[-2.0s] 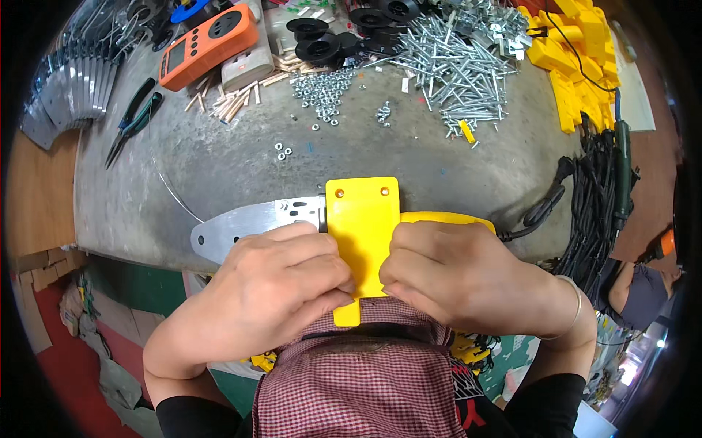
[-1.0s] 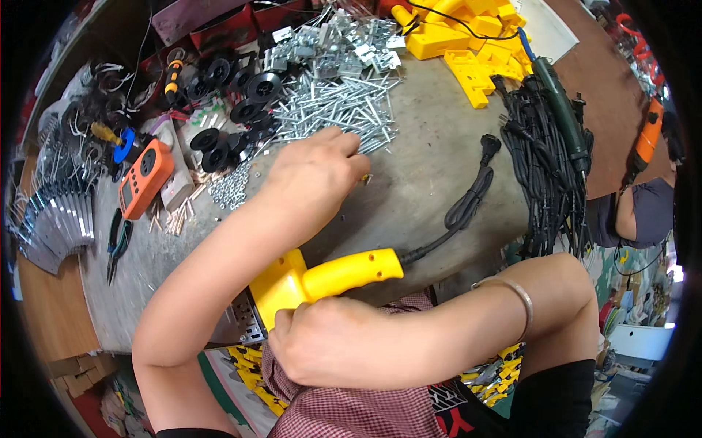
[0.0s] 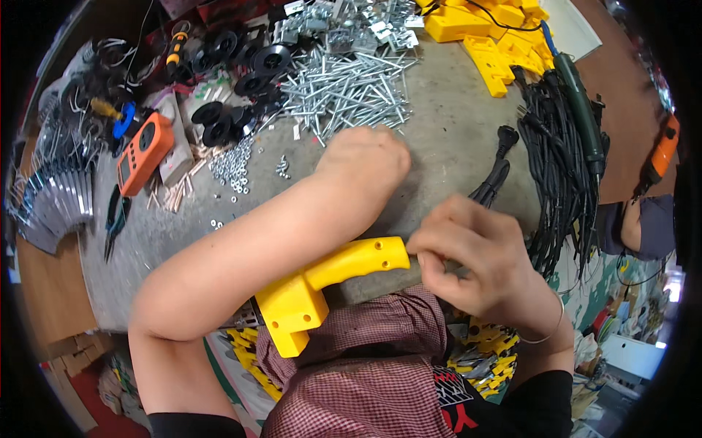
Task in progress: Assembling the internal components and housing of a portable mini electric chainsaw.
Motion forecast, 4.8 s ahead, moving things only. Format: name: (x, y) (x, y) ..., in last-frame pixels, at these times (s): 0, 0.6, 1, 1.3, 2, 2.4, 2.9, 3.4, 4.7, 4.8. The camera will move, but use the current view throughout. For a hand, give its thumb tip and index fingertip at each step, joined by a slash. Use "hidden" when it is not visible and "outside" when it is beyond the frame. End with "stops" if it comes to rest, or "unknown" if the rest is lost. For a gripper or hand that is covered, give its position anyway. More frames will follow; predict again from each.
yellow mini chainsaw with metal bar and cord: (290, 296) (287, 287) (282, 287) (291, 282) (288, 281) (290, 285) (290, 285) (290, 289) (298, 291) (303, 296)
long silver bolt: hidden hidden hidden hidden (397, 55) (356, 185) (288, 228) hidden hidden hidden
long silver bolt: hidden hidden hidden hidden hidden (400, 187) (369, 263) (357, 288) hidden hidden
left hand: (365, 172)/(379, 157) (369, 249)/(374, 239) (364, 260)/(384, 247) (354, 253)/(382, 236) (378, 266)/(377, 236) (333, 232)/(323, 201) (282, 224)/(285, 183) (341, 246)/(356, 226) (321, 245)/(326, 234) (323, 250)/(327, 239)
right hand: (421, 258)/(414, 247) (405, 282)/(398, 270) (412, 136)/(417, 124) (387, 99)/(405, 89) (387, 77)/(394, 66) (347, 217)/(349, 182) (363, 272)/(355, 234) (384, 282)/(390, 269) (351, 322)/(343, 299) (356, 324)/(343, 303)

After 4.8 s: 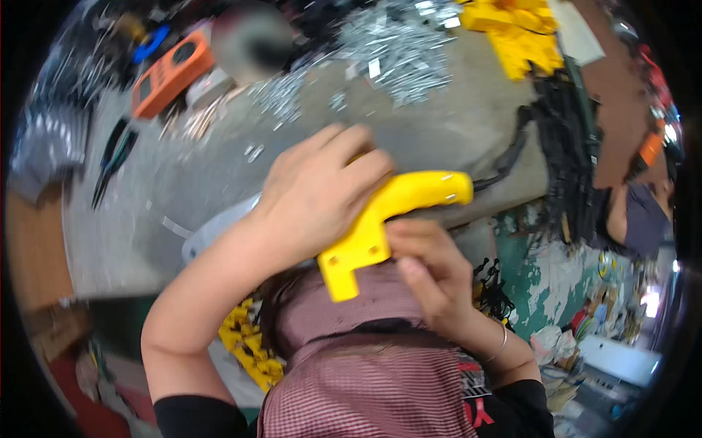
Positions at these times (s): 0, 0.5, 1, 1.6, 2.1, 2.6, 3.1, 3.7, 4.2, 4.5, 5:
yellow mini chainsaw with metal bar and cord: (351, 228) (345, 236) (326, 223) (335, 204) (337, 201) (335, 204) (335, 197) (334, 191) (320, 205) stops
dark green electric screwdriver: (581, 109) (578, 102) (609, 112) (569, 167) (549, 179) (554, 142) (541, 116) (425, 50) (240, 148) (332, 161) (433, 294)
long silver bolt: hidden hidden (355, 187) (365, 165) (368, 164) (367, 166) (366, 161) hidden hidden hidden (366, 157)
left hand: (371, 181)/(379, 169) (343, 205)/(363, 191) (335, 251)/(298, 177) (341, 236)/(299, 162) (339, 240)/(304, 160) (340, 238)/(304, 161) (335, 231)/(307, 161) (348, 226)/(313, 162) (356, 222)/(318, 162) (349, 217)/(304, 159) (352, 217)/(305, 166)
right hand: (400, 263)/(389, 238) (581, 118)/(595, 104) (631, 117)/(588, 61) (608, 252)/(571, 124) (571, 277)/(568, 167) (611, 240)/(579, 121) (598, 178)/(543, 86) (631, 174)/(476, 32) (506, 378)/(347, 15) (623, 373)/outside (512, 390)/(519, 255)

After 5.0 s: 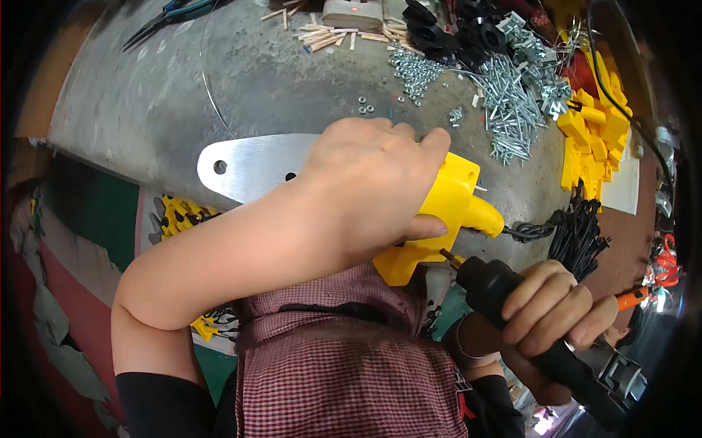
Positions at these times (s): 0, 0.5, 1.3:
yellow mini chainsaw with metal bar and cord: (441, 206) (444, 206) (424, 212)
dark green electric screwdriver: (540, 334) (522, 370) (610, 302)
left hand: (430, 226)/(422, 155) (439, 224)/(443, 149) (406, 247)/(407, 157)
right hand: (536, 412)/(581, 328) (564, 413)/(576, 384) unknown

